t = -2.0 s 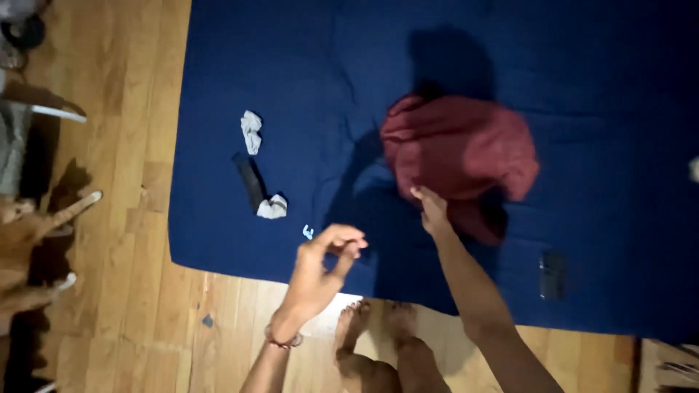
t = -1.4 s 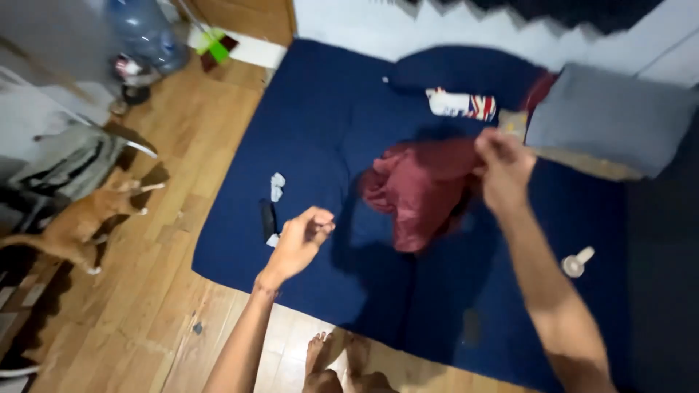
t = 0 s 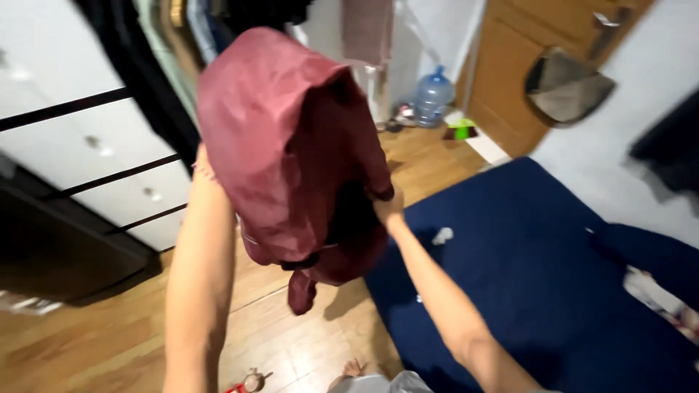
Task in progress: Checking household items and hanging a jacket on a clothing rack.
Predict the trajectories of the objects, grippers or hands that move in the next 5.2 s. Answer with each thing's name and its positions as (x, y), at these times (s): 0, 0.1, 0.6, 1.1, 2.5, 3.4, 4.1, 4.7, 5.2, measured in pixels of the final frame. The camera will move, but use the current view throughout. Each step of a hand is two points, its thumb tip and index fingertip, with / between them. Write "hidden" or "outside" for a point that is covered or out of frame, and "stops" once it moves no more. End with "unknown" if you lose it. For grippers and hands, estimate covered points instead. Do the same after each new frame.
maroon bomber jacket: (293, 158) (258, 170) (248, 190) (223, 134) (128, 53) (218, 68) (288, 31) (303, 22) (282, 33)
left hand: (230, 138)/(235, 119) (183, 139)/(195, 124) (190, 188)/(206, 140) (213, 67)/(186, 24) (103, 6)/outside (227, 14)/outside outside outside outside
right hand: (371, 192)/(376, 184) (369, 178)/(370, 171) (260, 88)/(256, 77) (206, 38)/(197, 29) outside outside outside outside outside

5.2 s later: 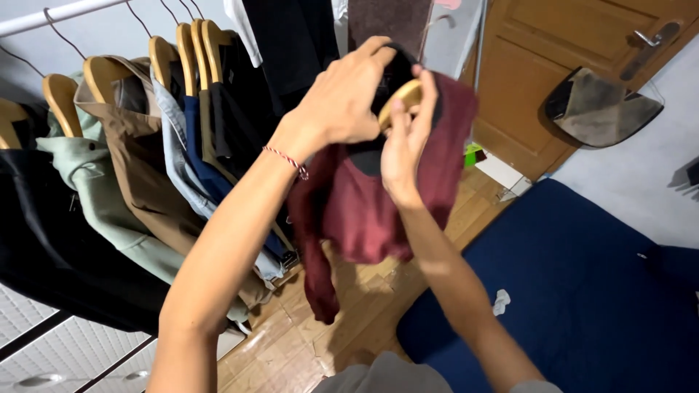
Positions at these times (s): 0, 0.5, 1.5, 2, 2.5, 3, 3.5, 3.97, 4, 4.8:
maroon bomber jacket: (377, 202) (323, 210) (314, 191) (337, 221) (338, 218) (334, 226) (329, 235) (324, 223) (324, 223) (336, 227)
wooden hanger: (404, 96) (380, 86) (331, 54) (338, 101) (348, 113) (349, 125) (332, 135) (301, 124) (299, 124) (286, 114)
left hand: (376, 116)/(388, 51) (353, 116)/(378, 66) (305, 97)/(328, 96) (355, 166)/(346, 150) (358, 162)/(356, 148) (358, 163)/(359, 162) (347, 166)/(345, 169) (319, 149)/(318, 152) (316, 148)/(316, 151) (303, 139)/(303, 141)
right hand: (394, 103)/(424, 70) (378, 111)/(408, 71) (359, 221)/(363, 214) (367, 167)/(382, 148) (363, 156)/(382, 149) (352, 166)/(370, 163) (350, 173)/(373, 171) (369, 191)/(389, 193) (372, 192)/(392, 195) (426, 224)/(447, 232)

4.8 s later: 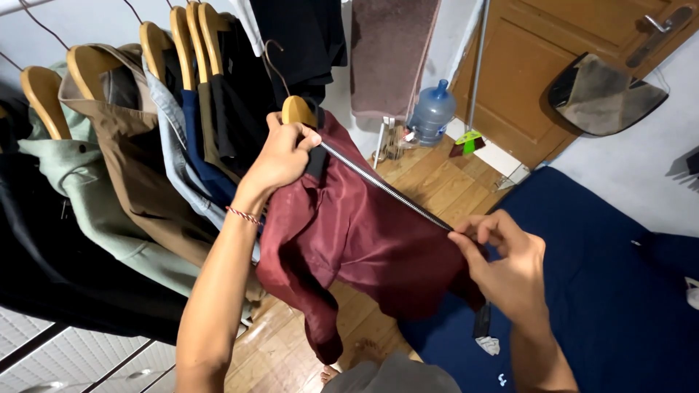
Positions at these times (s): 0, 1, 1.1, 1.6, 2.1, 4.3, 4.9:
maroon bomber jacket: (355, 235) (281, 234) (276, 236) (272, 250) (259, 195) (389, 146) (393, 208)
wooden hanger: (296, 111) (307, 123) (298, 125) (269, 102) (317, 24) outside (424, 30)
left hand: (315, 138)/(314, 140) (300, 154)/(285, 102) (294, 156)/(279, 106) (119, 219)/(132, 193) (72, 144)/(53, 129) outside (333, 132)/(313, 111)
right hand: (454, 234)/(479, 244) (333, 119)/(348, 62) (304, 123)/(293, 83) (268, 84)/(272, 72) (363, 25)/(368, 15) outside (459, 59)/outside

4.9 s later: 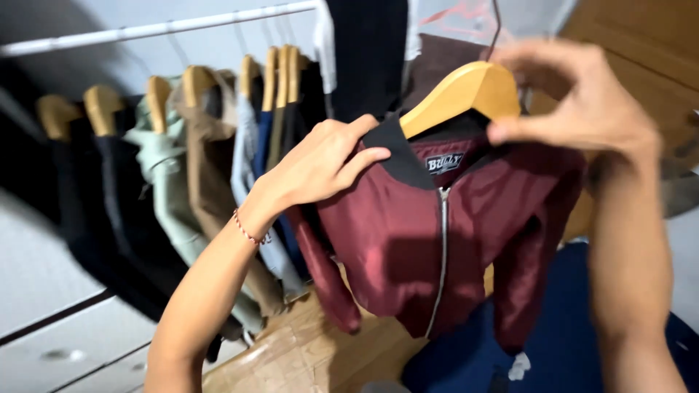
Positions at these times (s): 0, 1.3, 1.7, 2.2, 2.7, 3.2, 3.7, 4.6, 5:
maroon bomber jacket: (426, 229) (172, 390) (237, 310) (292, 187) (282, 177) (274, 188) stops
wooden hanger: (475, 87) (132, 275) (219, 175) (254, 70) (253, 71) (240, 72) stops
light blue denim jacket on hanger: (247, 169) (264, 197) (309, 164) (341, 164) (317, 180) (303, 172) (301, 167) stops
navy blue jacket on hanger: (264, 147) (281, 194) (336, 172) (362, 162) (340, 175) (322, 171) (324, 157) stops
olive jacket on hanger: (278, 136) (293, 182) (348, 156) (373, 155) (348, 158) (331, 154) (335, 135) stops
black jacket on hanger: (306, 115) (314, 177) (359, 135) (378, 144) (354, 151) (345, 156) (347, 134) stops
black and white shirts: (369, 55) (369, 55) (369, 55) (369, 55) (369, 55) (369, 55) (369, 53) (433, 39) (432, 44)
mauve towel on pink hanger: (437, 66) (437, 66) (437, 66) (437, 66) (437, 66) (437, 66) (437, 66) (437, 66) (455, 104)
left hand: (386, 155)/(371, 136) (102, 367)/(67, 366) (199, 246)/(169, 237) (259, 131)/(240, 134) (257, 124)/(239, 128) (173, 157)/(173, 152) (281, 106)/(280, 101) (291, 101)/(291, 94) (306, 103)/(305, 97)
right hand: (502, 113)/(505, 57) (246, 107)/(254, 91) (308, 96)/(307, 81) (315, 97)/(311, 86) (302, 100)/(301, 89) (295, 70)/(297, 47) outside/(407, 0) outside (470, 28)/(472, 17)

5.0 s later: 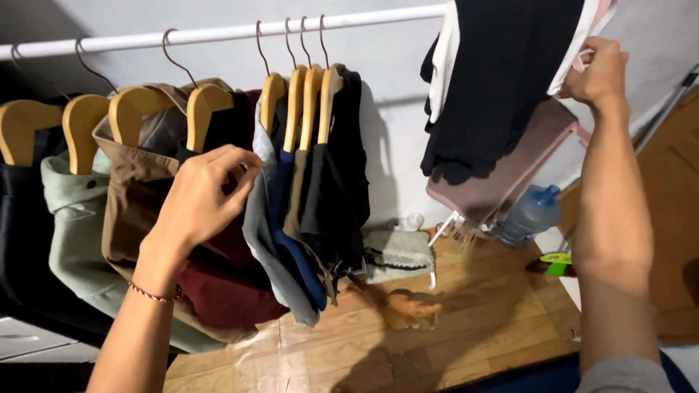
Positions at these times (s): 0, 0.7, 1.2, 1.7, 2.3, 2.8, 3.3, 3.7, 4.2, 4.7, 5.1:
maroon bomber jacket: (224, 273) (224, 273) (224, 273) (224, 273) (224, 273) (224, 273) (213, 258) (174, 275) stops
black leather jacket on hanger: (27, 246) (27, 246) (27, 246) (27, 246) (27, 246) (27, 246) (27, 246) outside (84, 278) (80, 281) (88, 239)
mint green hoodie on hanger: (79, 235) (79, 235) (79, 235) (79, 235) (79, 235) (79, 235) (79, 235) (79, 235) (79, 235) (79, 235) (141, 243)
tan jacket on hanger: (133, 196) (133, 196) (133, 196) (133, 196) (133, 196) (133, 196) (133, 196) (133, 196) (130, 235) (147, 228) (174, 228)
light blue denim jacket on hanger: (265, 229) (265, 229) (265, 229) (265, 229) (265, 229) (265, 229) (265, 227) (248, 231) (233, 256) stops
navy blue jacket on hanger: (289, 229) (289, 229) (289, 229) (289, 229) (289, 229) (274, 226) (112, 317) stops
olive jacket on hanger: (299, 213) (299, 213) (299, 213) (299, 213) (331, 199) (354, 185) stops
black jacket on hanger: (336, 191) (336, 191) (348, 189) (373, 189) stops
mauve towel on pink hanger: (513, 164) (499, 166) stops
left hand: (252, 175)/(253, 165) (219, 185)/(218, 175) (169, 203)/(168, 192) (155, 201)/(156, 191) (142, 204)/(144, 193) (182, 201)/(182, 192) (209, 194)/(195, 160) (75, 183)/(35, 164) (53, 213)/(54, 178) (53, 208)/(45, 172) (145, 180)/(121, 156)
right hand: (562, 68)/(571, 53) (389, 75)/(393, 60) (378, 63)/(381, 52) (312, 83)/(328, 62) (348, 74)/(372, 50) (329, 87)/(351, 54) (257, 114)/(284, 75) (248, 109)/(269, 69) (118, 157)/(145, 101) (143, 143)/(186, 88) (183, 140)/(225, 86)

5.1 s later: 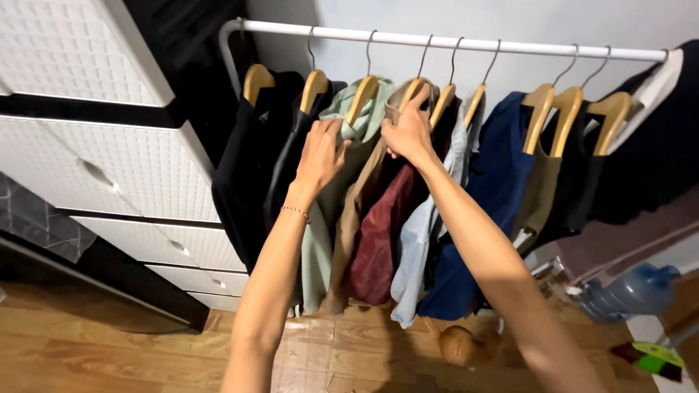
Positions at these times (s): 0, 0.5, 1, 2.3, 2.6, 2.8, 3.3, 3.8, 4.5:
maroon bomber jacket: (384, 224) (394, 231) (408, 233) (410, 215) (410, 215) (410, 215) (410, 215) (410, 215) (407, 208)
wooden hanger: (444, 100) (448, 101) (475, 98) (469, 105) (469, 105) (469, 105) (469, 105) (469, 105) (442, 101)
black leather jacket on hanger: (284, 175) (284, 175) (284, 175) (284, 175) (288, 206) (294, 206) (264, 184) stops
mint green hoodie on hanger: (333, 191) (344, 168) (344, 168) (350, 199) (338, 189) (338, 189) (344, 192) (372, 162) (372, 162)
tan jacket on hanger: (366, 186) (385, 178) (385, 178) (385, 178) (385, 178) (385, 178) (385, 178) (359, 188) (355, 147)
light blue denim jacket on hanger: (426, 224) (438, 224) (461, 217) (466, 208) (463, 216) (463, 220) (456, 225) (455, 229) (449, 220)
navy blue jacket on hanger: (491, 186) (491, 186) (483, 234) (512, 238) stops
olive jacket on hanger: (541, 191) (541, 191) (512, 239) (567, 190) stops
black jacket on hanger: (579, 191) (579, 191) (579, 191) (561, 216) (590, 193) stops
left hand: (347, 143)/(340, 120) (420, 157)/(414, 128) (446, 154)/(457, 125) (380, 137)/(381, 114) (278, 155)/(264, 147) (294, 146)/(277, 130) (330, 152)/(315, 139) (345, 180)/(330, 160) (397, 180)/(384, 155)
right hand: (387, 119)/(434, 84) (470, 100)/(492, 81) (515, 102)/(545, 93) (580, 131)/(605, 123) (509, 113)/(526, 105) (487, 111)/(504, 104) (476, 115)/(489, 107) (452, 130)/(476, 114) (468, 143)/(498, 122)

